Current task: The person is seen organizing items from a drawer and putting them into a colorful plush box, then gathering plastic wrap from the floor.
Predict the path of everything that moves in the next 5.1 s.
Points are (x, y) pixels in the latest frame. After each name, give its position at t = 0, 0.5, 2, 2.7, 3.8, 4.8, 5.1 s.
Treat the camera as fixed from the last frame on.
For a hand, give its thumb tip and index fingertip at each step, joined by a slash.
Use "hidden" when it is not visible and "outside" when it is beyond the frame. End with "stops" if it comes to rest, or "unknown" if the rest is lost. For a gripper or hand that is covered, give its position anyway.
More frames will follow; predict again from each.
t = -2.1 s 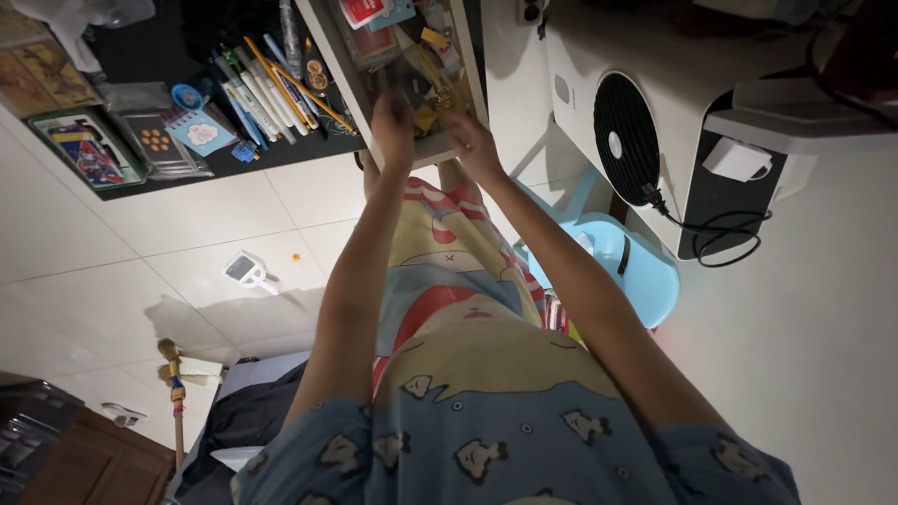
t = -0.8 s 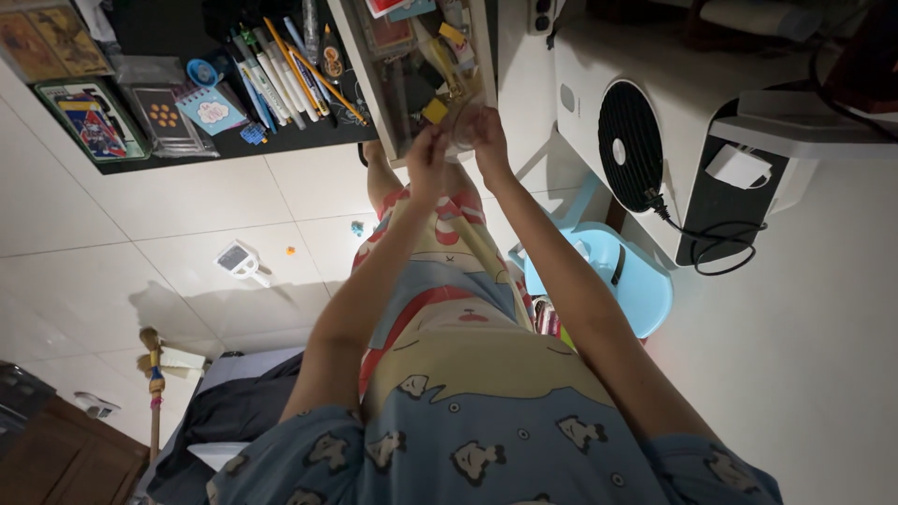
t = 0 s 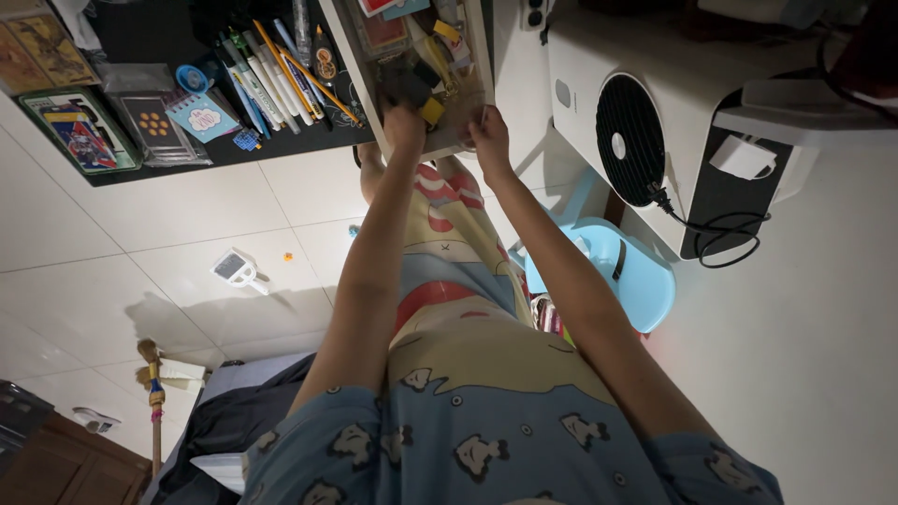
clear plastic ruler-shaped strip: hidden (398, 89) (140, 228) (249, 139) (275, 90) (276, 327) (293, 386)
clear plastic protractor: (460, 121) (470, 103) (239, 136) (291, 150) (290, 86) hidden hidden
left hand: (414, 105)/(411, 102) (402, 116)/(405, 97) (132, 229)/(93, 194) (276, 166)/(279, 153) (274, 112)/(276, 98) (233, 350)/(229, 333) (266, 414)/(264, 404)
right hand: (470, 122)/(471, 110) (475, 116)/(477, 105) (254, 143)/(245, 123) (296, 154)/(295, 136) (301, 122)/(284, 95) (322, 308)/(311, 307) (333, 360)/(328, 356)

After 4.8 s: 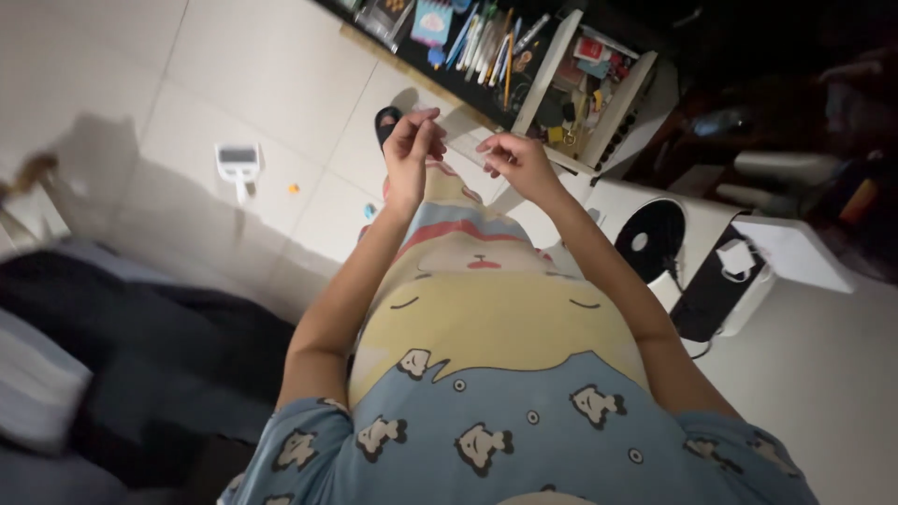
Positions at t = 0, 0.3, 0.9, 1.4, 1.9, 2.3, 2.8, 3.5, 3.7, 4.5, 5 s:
clear plastic ruler-shaped strip: (456, 140) (409, 196) (294, 286) (243, 248) (105, 90) outside outside outside outside hidden hidden
left hand: (428, 124)/(436, 113) (384, 192)/(389, 185) (262, 299)/(266, 290) (205, 261)/(209, 252) (50, 106)/(52, 95) outside outside outside outside outside outside
right hand: (488, 157)/(481, 151) (447, 204)/(442, 200) (334, 276)/(327, 274) (289, 234)/(284, 231) (158, 69)/(155, 68) outside outside outside outside outside outside

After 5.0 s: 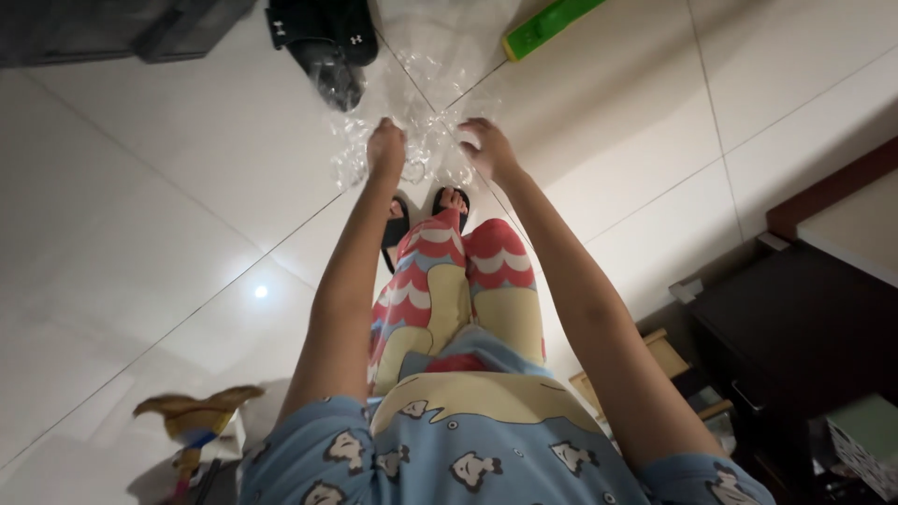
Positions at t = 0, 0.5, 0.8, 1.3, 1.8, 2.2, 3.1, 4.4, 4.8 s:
large clear plastic bag: (410, 115) (375, 138) (419, 128) (437, 127) (622, 150) (617, 192) (601, 445) outside outside
left hand: (397, 135)/(395, 134) (397, 313)/(403, 305) outside (373, 502)/outside outside outside outside outside outside
right hand: (462, 145)/(459, 125) (543, 192)/(548, 173) (704, 232)/(729, 241) (857, 331)/(838, 295) outside outside outside outside outside

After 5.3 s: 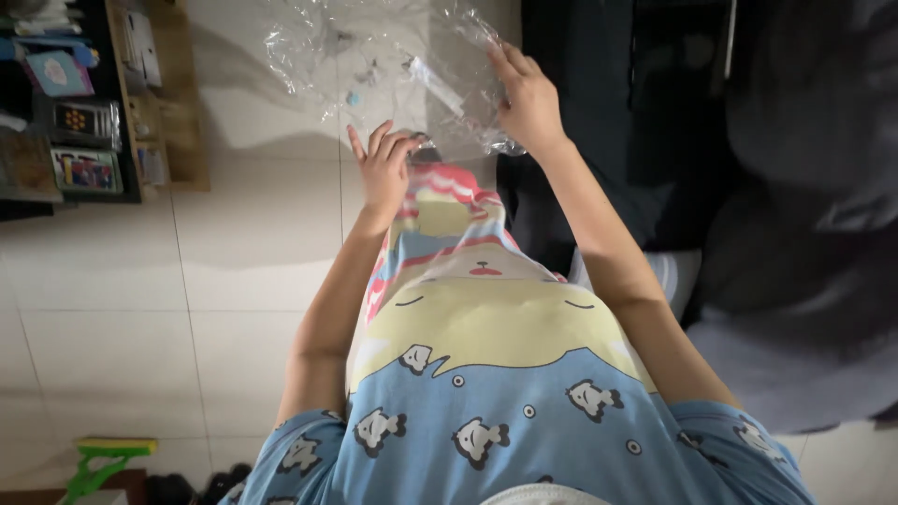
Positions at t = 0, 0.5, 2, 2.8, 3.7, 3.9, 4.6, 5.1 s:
large clear plastic bag: (400, 70) outside (448, 4) outside (411, 3) (413, 5) outside outside
crumpled gray-white scrap: (368, 73) (368, 73) (368, 73) (418, 0) hidden hidden hidden hidden
small crumpled blue wrapper: (352, 98) (352, 98) (352, 98) (352, 98) (352, 98) (352, 98) (367, 37) outside
left hand: (401, 153)/(417, 143) (428, 70)/(435, 39) (442, 97)/(423, 88) (447, 17)/(452, 6) (425, 103)/(413, 92) (426, 104)/(419, 97) (392, 76)/(375, 63) (443, 34)/(441, 10)
right hand: (510, 98)/(491, 45) (545, 40)/outside (489, 28)/outside outside (464, 13)/outside (463, 14)/outside (465, 12)/outside outside

